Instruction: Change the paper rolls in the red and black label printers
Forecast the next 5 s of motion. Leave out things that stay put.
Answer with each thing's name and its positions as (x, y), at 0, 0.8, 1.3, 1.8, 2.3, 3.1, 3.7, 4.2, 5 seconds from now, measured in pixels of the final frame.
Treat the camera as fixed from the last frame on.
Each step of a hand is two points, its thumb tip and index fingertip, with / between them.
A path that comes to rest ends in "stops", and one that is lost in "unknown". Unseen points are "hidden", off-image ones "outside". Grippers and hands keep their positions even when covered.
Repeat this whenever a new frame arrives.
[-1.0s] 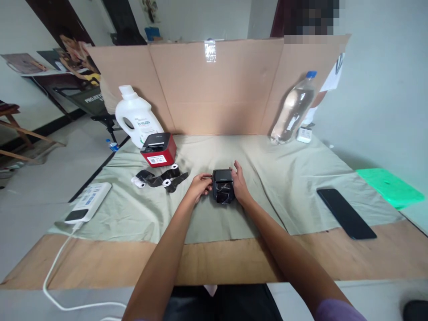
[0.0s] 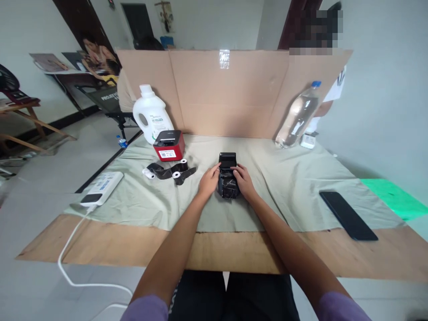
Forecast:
black label printer: (228, 178) (231, 174) (233, 172) (233, 174) (231, 181) (229, 181) (229, 186) (229, 183) (249, 168)
black paper roll with white core: hidden (215, 152) (197, 157) stops
black paper roll with white core: (183, 165) (183, 165) (183, 165) (186, 155) (229, 168) hidden hidden hidden hidden
right hand: (234, 171)/(230, 169) (218, 150)/(218, 146) (193, 155)/(194, 151) (183, 159)/(178, 155) (231, 169)/(227, 166) (229, 167)/(227, 162) (234, 174)/(227, 175) (228, 176)/(228, 168) (256, 153)/(252, 153)

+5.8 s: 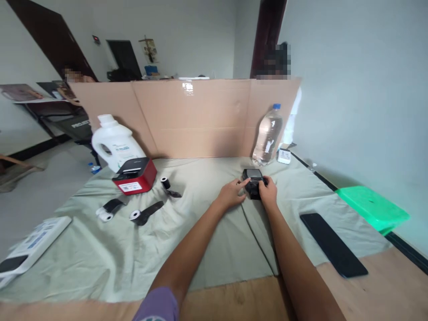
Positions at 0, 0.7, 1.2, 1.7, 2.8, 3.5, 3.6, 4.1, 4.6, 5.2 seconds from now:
red label printer with black lid: (136, 176) (137, 170) (138, 165) (199, 185) (198, 197) stops
right hand: (261, 181)/(262, 176) (138, 183)/(137, 173) (137, 176)/(147, 157) (194, 198)/(210, 174) (197, 212)/(211, 188) (200, 210)/(212, 186) (201, 209)/(213, 185) (205, 176)/(206, 166) (204, 189)/(197, 192) (181, 180)/(179, 174)

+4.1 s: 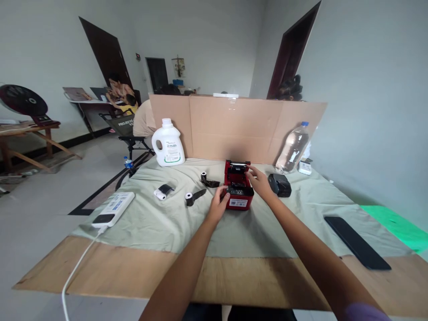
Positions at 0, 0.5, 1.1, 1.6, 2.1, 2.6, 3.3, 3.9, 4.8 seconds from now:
black paper roll with white core: (189, 199) (189, 199) (189, 199) (189, 199) (212, 187) (234, 176) hidden hidden hidden
black paper roll with white core: hidden hidden (231, 167) (182, 184) stops
left hand: (228, 193)/(228, 188) (228, 193)/(228, 187) (229, 193)/(228, 187) (227, 192)/(228, 187) (227, 194)/(229, 187) (228, 195)/(228, 187) (236, 187)/(240, 183) (239, 185)/(241, 187) (239, 180)/(239, 181)
right hand: (248, 172)/(246, 165) (241, 185)/(235, 186) (229, 173)/(227, 169) (184, 186)/(181, 181) unknown

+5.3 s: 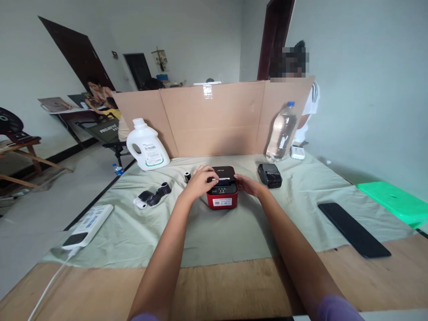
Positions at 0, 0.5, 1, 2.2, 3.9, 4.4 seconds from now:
red label printer with black lid: (222, 187) (222, 187) (222, 187) (222, 187) (208, 181) (158, 160)
black paper roll with white core: (187, 177) (187, 177) (187, 177) (173, 186) (172, 195) (172, 195)
left hand: (216, 180)/(218, 180) (209, 183)/(207, 167) unknown
right hand: (233, 176)/(229, 178) (233, 180)/(228, 177) (233, 178)/(227, 175) (234, 175)/(229, 179) (211, 197)/(217, 176) (161, 170)/(164, 152)

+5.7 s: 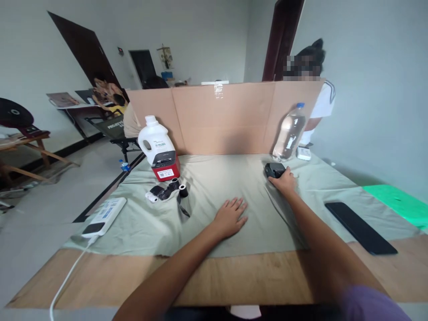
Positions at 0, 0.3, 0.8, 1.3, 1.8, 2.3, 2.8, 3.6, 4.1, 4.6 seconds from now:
black label printer: (275, 171) (257, 179) (237, 190) (238, 193) (236, 194) (237, 193) (236, 194) (236, 193) (236, 190) (235, 193)
left hand: (248, 220)/(249, 207) (252, 229)/(250, 210) (249, 229)/(251, 214) (244, 217)/(239, 224) (226, 190)/(226, 187) (223, 197)/(227, 189) (224, 196)/(227, 192) (223, 194)/(229, 182) (231, 183)/(234, 180) (235, 186)/(239, 179)
right hand: (269, 178)/(288, 168) (251, 187)/(271, 173) (230, 197)/(251, 181) (249, 186)/(253, 181) (246, 189)/(243, 189) (246, 190)/(242, 191) (245, 189)/(242, 194) (245, 189)/(241, 191) stops

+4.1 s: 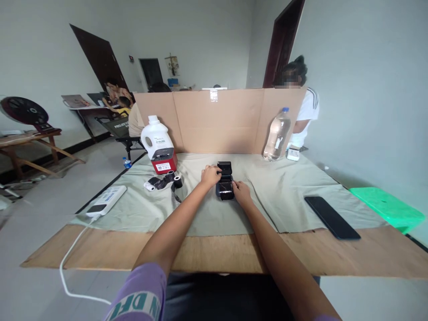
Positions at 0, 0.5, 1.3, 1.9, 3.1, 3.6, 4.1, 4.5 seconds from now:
black paper roll with white core: (177, 181) (177, 181) (177, 181) (177, 181) (177, 181) (176, 180) (179, 179) (197, 173)
black paper roll with white core: hidden hidden (159, 178) (164, 180) (160, 183) (161, 184) stops
left hand: (221, 176)/(224, 173) (224, 178)/(228, 172) (164, 176)/(160, 172) (169, 182)/(163, 180) (168, 180)/(162, 177) (179, 181)/(176, 175) (179, 180)/(179, 177) (198, 177)/(198, 166)
right hand: (233, 183)/(230, 184) (232, 183)/(230, 184) (233, 182)/(231, 183) (232, 182)/(231, 182) (233, 182)/(231, 182) (233, 182)/(231, 182) (233, 183)/(231, 182) (211, 175)/(208, 177)

